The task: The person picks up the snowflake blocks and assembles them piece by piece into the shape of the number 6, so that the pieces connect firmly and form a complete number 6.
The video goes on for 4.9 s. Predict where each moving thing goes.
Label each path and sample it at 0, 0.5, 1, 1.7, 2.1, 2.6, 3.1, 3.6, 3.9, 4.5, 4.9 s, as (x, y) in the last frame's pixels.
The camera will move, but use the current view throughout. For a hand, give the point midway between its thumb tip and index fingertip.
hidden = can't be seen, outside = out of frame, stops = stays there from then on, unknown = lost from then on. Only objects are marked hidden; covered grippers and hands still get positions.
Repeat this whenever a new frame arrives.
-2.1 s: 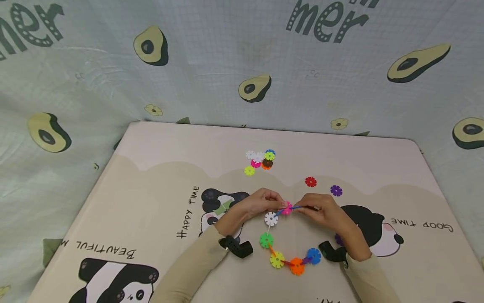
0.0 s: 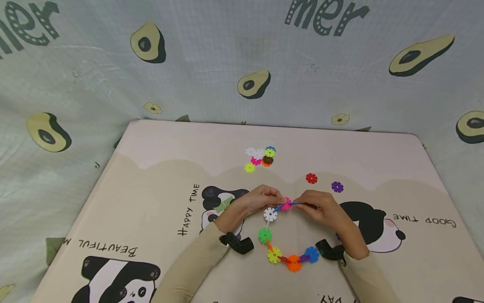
blue snowflake block: (296, 203) (305, 197) (299, 199) (299, 199) (297, 203) (295, 202) (296, 202) (291, 202) stops
brown snowflake block: hidden hidden hidden hidden hidden hidden (309, 197) (309, 196) (305, 201) (301, 201) (300, 202)
right hand: (293, 208) (301, 201) (298, 203) (296, 203) (295, 206) (291, 206) (308, 202) (306, 198) (303, 199) (300, 201) (298, 203)

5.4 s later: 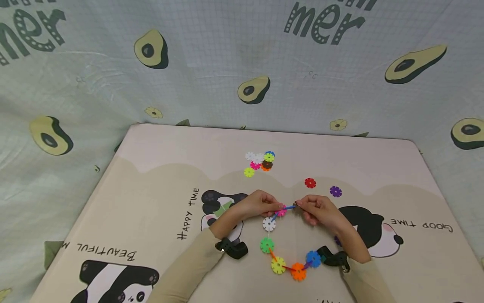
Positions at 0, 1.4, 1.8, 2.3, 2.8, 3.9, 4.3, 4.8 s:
multicolored snowflake block chain: (267, 246) (265, 239) (265, 240) (263, 246) (263, 246) (268, 251) (270, 254) (269, 257)
blue snowflake block: (289, 208) (284, 202) (283, 203) (274, 204) (276, 206) (278, 207) (278, 208) (276, 211)
brown snowflake block: (297, 206) (292, 200) (290, 202) (281, 201) (284, 203) (284, 203) (284, 204) (282, 207)
red snowflake block: (310, 183) (310, 183) (311, 183) (313, 189) (306, 199) (297, 203) (295, 205) (293, 208)
left hand: (278, 210) (274, 199) (275, 201) (266, 200) (278, 202) (278, 201) (278, 202) (278, 205)
right hand: (294, 207) (319, 202) (309, 186) (309, 189) (303, 201) (295, 206) (293, 208) (289, 211)

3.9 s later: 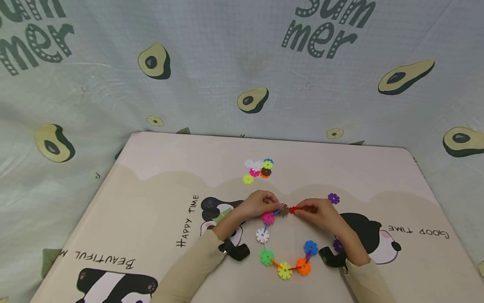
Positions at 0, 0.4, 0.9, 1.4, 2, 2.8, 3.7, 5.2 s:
multicolored snowflake block chain: (267, 258) (269, 260) (268, 264) (267, 263) (267, 260) (267, 261) (283, 263) (275, 265)
red snowflake block: (295, 210) (293, 211) (291, 214) (291, 214) (285, 210) (281, 210) (284, 207) (285, 211)
purple snowflake block: (334, 198) (334, 198) (334, 198) (334, 198) (334, 198) (334, 199) (311, 206) (293, 210)
right hand: (293, 213) (291, 214) (288, 217) (286, 217) (315, 203) (332, 200) (309, 205) (292, 212)

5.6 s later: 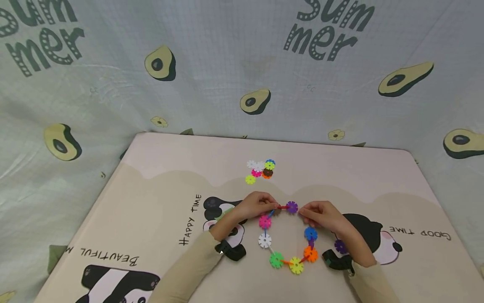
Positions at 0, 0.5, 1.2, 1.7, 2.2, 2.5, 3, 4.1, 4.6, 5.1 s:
multicolored snowflake block chain: (276, 260) (276, 259) (276, 260) (276, 264) (279, 268) (283, 273) (284, 274) stops
blue snowflake block: (271, 215) (267, 215) (268, 215) (264, 220) (264, 225) (265, 230) stops
brown snowflake block: (276, 210) (272, 210) (273, 210) (269, 214) (268, 217) (268, 222) stops
red snowflake block: (284, 207) (280, 207) (281, 208) (277, 211) (276, 213) (275, 217) stops
purple snowflake block: (292, 207) (288, 207) (289, 208) (285, 210) (283, 210) stops
purple snowflake block: (340, 247) (340, 247) (341, 245) (335, 237) (317, 219) (304, 215) (295, 214) (293, 213) stops
left hand: (274, 208) (272, 202) (284, 204) (280, 207) (276, 209) stops
right hand: (297, 213) (322, 219) (336, 244) (330, 238) (314, 224) (302, 219) (290, 219) (288, 218) (289, 218) (305, 231)

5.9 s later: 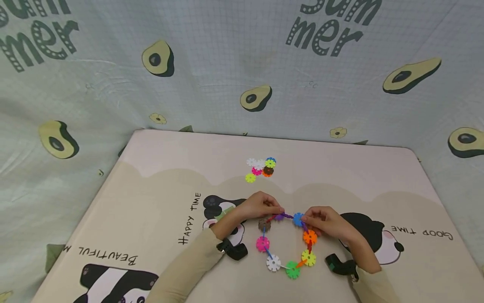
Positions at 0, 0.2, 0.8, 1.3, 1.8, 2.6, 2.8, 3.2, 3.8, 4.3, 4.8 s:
multicolored snowflake block chain: (293, 270) (293, 271) (294, 269) (296, 269) (298, 270) (300, 270) (301, 269) (302, 267) (301, 266) (298, 264) (286, 257)
blue snowflake block: (264, 235) (264, 235) (264, 234) (265, 236) (265, 237) (267, 239) (267, 238) (268, 237) (267, 236) (267, 231) (264, 220)
brown snowflake block: (265, 225) (265, 225) (264, 224) (265, 226) (265, 227) (266, 229) (267, 227) (266, 226) (266, 226) (267, 220) (266, 211)
red snowflake block: (271, 219) (271, 219) (271, 218) (272, 220) (272, 221) (273, 222) (273, 221) (273, 221) (273, 220) (273, 215) (274, 207)
purple snowflake block: (278, 215) (278, 215) (278, 214) (279, 216) (279, 216) (280, 218) (280, 217) (281, 216) (280, 216) (281, 211) (282, 204)
left hand: (279, 212) (279, 212) (276, 210) (277, 213) (277, 214) (278, 216) (279, 215) (279, 214) (280, 213) (276, 206) (262, 200)
right hand: (300, 223) (299, 223) (299, 219) (299, 220) (298, 219) (297, 219) (298, 218) (297, 216) (296, 216) (297, 214) (298, 212)

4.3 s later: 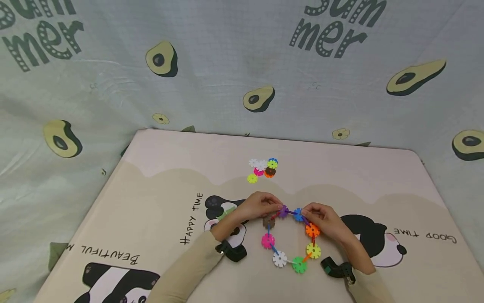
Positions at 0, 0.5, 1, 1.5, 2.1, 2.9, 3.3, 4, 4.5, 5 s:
multicolored snowflake block chain: (299, 265) (287, 258) (276, 260) (275, 260) stops
blue snowflake block: (268, 231) (266, 220) (262, 218) (261, 218) (261, 219) (261, 219) (263, 219) stops
brown snowflake block: (268, 221) (268, 212) (266, 211) (266, 211) (265, 212) (266, 212) (268, 212) stops
yellow snowflake block: (272, 165) (272, 165) (272, 165) (272, 165) (272, 165) (276, 169) (278, 177) (273, 194) (270, 201) (271, 202)
left hand: (278, 207) (264, 201) (260, 205) (260, 211) (259, 213) (260, 212) (263, 211) stops
right hand: (299, 215) (300, 213) (299, 217) (283, 191) (274, 165) (269, 170) (274, 176) (272, 194) (268, 199) (267, 201)

